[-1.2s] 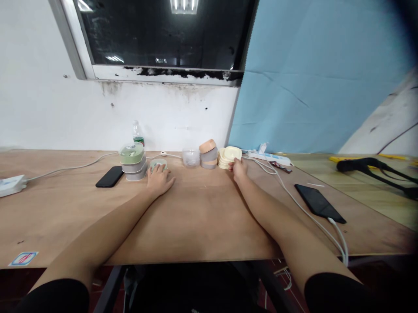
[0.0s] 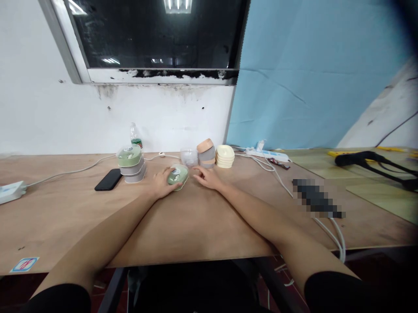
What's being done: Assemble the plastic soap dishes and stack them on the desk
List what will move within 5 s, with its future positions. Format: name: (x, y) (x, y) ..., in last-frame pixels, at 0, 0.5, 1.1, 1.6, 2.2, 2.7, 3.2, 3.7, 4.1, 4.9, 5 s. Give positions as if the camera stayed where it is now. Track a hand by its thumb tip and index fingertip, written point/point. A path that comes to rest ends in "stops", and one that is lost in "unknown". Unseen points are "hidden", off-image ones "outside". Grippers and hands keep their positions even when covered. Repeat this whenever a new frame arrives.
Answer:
green square soap dish shell: (178, 176) (177, 177) (178, 177) (179, 176) (180, 173) (179, 168) (173, 163) (182, 173) stops
clear square soap dish lid: (178, 172) (180, 163) (179, 163) (185, 148) (188, 150) stops
cream square soap dish tray: hidden hidden hidden hidden hidden (181, 178) (187, 165) (211, 137) (233, 141) (226, 152) (226, 152)
left hand: (180, 183)/(175, 168) (179, 178)/(172, 160) (181, 183)/(173, 160) (183, 184)/(176, 174) (180, 178)/(178, 173) (172, 170)/(175, 173) (174, 171)/(174, 169) (184, 184)/(183, 173) (184, 187)/(183, 178) stops
right hand: (195, 176)/(192, 169) (183, 182)/(179, 172) (177, 181)/(173, 170) (188, 148)/(185, 146) (190, 166)/(186, 163) (193, 174)/(192, 172) (200, 167)/(203, 170) (220, 143)/(224, 143) (240, 144)/(244, 142) (222, 157)/(222, 153) (222, 158)/(222, 152)

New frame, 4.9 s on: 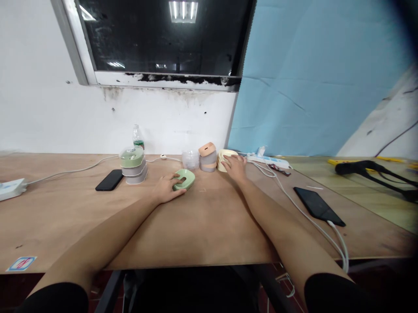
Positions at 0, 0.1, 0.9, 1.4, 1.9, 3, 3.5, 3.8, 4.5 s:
green square soap dish shell: (184, 179) (184, 179) (184, 180) (185, 178) (186, 179) (207, 134) (206, 140) (204, 145) (206, 145)
left hand: (185, 191)/(184, 182) (185, 190)/(183, 182) (185, 191)/(184, 183) (185, 189)/(184, 181) (182, 185)/(186, 178) (183, 187)/(182, 170) (184, 189)/(185, 177) (184, 190)/(185, 179) (149, 163)/(135, 149)
right hand: (223, 162)/(223, 157) (224, 162)/(223, 157) (228, 164)/(230, 155) (226, 161)/(231, 153) (201, 181)/(192, 174) (207, 143)/(212, 144) (204, 137)/(214, 136) (203, 139)/(209, 140) (194, 183)/(193, 184)

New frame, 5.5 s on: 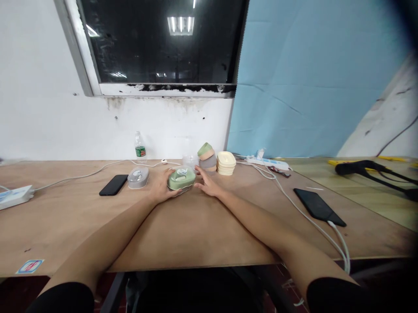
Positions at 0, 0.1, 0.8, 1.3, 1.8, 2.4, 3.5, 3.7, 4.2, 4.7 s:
green oblong soap dish shell: (182, 179) (182, 179) (181, 183) (187, 189) (187, 189) (187, 189) (188, 193) (187, 193) (187, 191) (188, 188)
clear oblong soap dish lid: (182, 173) (182, 173) (181, 178) (187, 174) (190, 168) (189, 160) stops
left hand: (180, 190)/(176, 170) (180, 192)/(175, 169) (167, 183)/(169, 172) (170, 184)/(173, 169) (173, 187)/(178, 174) (173, 188)/(179, 180) (173, 186)/(179, 177) (181, 199)/(181, 178) stops
right hand: (194, 185)/(195, 166) (191, 188)/(193, 166) (191, 190)/(190, 174) (198, 174)/(194, 175) (199, 172)/(199, 174) (196, 151)/(194, 154) (193, 196)/(189, 181) (194, 203)/(188, 181) (193, 195)/(190, 180) (195, 189)/(191, 180)

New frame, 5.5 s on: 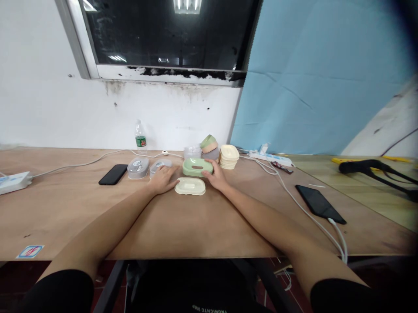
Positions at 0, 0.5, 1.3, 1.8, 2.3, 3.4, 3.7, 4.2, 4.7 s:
green oblong soap dish shell: (197, 168) (202, 169) (207, 171) (211, 171) stops
cream oblong soap dish tray: (190, 186) (190, 186) (190, 186) (189, 186) (207, 162) (230, 173) (236, 175) stops
grey oblong soap dish shell: (161, 170) (161, 170) (161, 170) (162, 169) (163, 168) (172, 172) (175, 175) (177, 179) (178, 179)
clear oblong soap dish lid: (161, 164) (161, 164) (161, 164) (162, 164) (163, 164) (172, 169) (175, 171) (179, 160) (183, 163)
left hand: (179, 181)/(179, 167) (179, 181)/(179, 176) (178, 181)/(179, 178) (170, 172)/(167, 165) (170, 173)/(167, 165) (174, 177)/(173, 169) (179, 178)/(174, 167) (173, 172)/(171, 156) (180, 181)/(176, 159)
right hand: (202, 171)/(205, 160) (213, 171)/(207, 165) (206, 169)/(211, 172) (192, 195)/(186, 176) (210, 172)/(209, 163) (239, 178)/(233, 175) (222, 176)/(217, 173) (181, 186)/(177, 175) (177, 186)/(173, 175)

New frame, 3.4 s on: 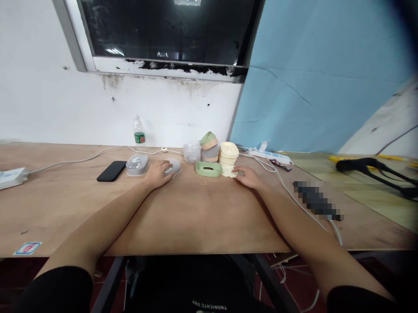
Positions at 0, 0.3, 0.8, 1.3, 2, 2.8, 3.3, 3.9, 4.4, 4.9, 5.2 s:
grey oblong soap dish shell: (171, 169) (175, 172) (176, 175) (177, 176) (180, 181) (178, 184) (177, 183) (178, 182) (180, 174) (181, 171) (182, 162)
clear oblong soap dish lid: (171, 165) (175, 168) (178, 157) (183, 159) (181, 164) (177, 166) (174, 162) stops
cream oblong soap dish tray: hidden hidden hidden hidden hidden (178, 193) (177, 192) (177, 191) (180, 178) (183, 183) (183, 183)
left hand: (173, 173)/(173, 166) (178, 175)/(173, 164) (172, 168)/(170, 152) (179, 178)/(176, 155) (179, 190)/(180, 182) (171, 167)/(176, 166) (169, 163)/(170, 162) (171, 167)/(175, 167) (179, 182)/(177, 161) (179, 184)/(176, 157) (174, 168)/(172, 162)
right hand: (238, 175)/(232, 172) (222, 173)/(217, 170) (181, 183)/(177, 171) (177, 183)/(173, 172) (187, 165)/(181, 162) (184, 173)/(180, 169) (183, 175)/(179, 173) (183, 188)/(179, 176) (186, 170)/(188, 175) (189, 167)/(188, 170) (196, 165)/(194, 156)

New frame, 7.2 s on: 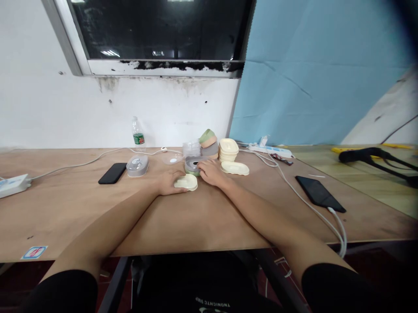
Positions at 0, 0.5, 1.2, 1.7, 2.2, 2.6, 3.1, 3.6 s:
cream oblong soap dish tray: (186, 183) (185, 177) (213, 153) (234, 165) (233, 166) (231, 164) (237, 164) (237, 164)
grey oblong soap dish shell: (138, 168) (138, 168) (136, 168) (146, 166) (159, 169) (172, 176) (177, 177) (171, 179)
clear oblong soap dish lid: (137, 163) (137, 163) (135, 163) (146, 162) (160, 165) (173, 172) (183, 165) (159, 153)
left hand: (187, 192)/(187, 176) (186, 187)/(185, 168) (163, 163)/(159, 155) (156, 166)/(147, 160) (167, 171)/(161, 164) (172, 181)/(174, 169) (181, 180)/(181, 165) (154, 143)/(156, 149)
right hand: (201, 170)/(196, 169) (199, 170)/(190, 163) (225, 155)/(224, 154) (245, 159)/(246, 160) (244, 161)/(250, 156) (238, 160)/(237, 160) (204, 178)/(200, 168) (208, 174)/(204, 170)

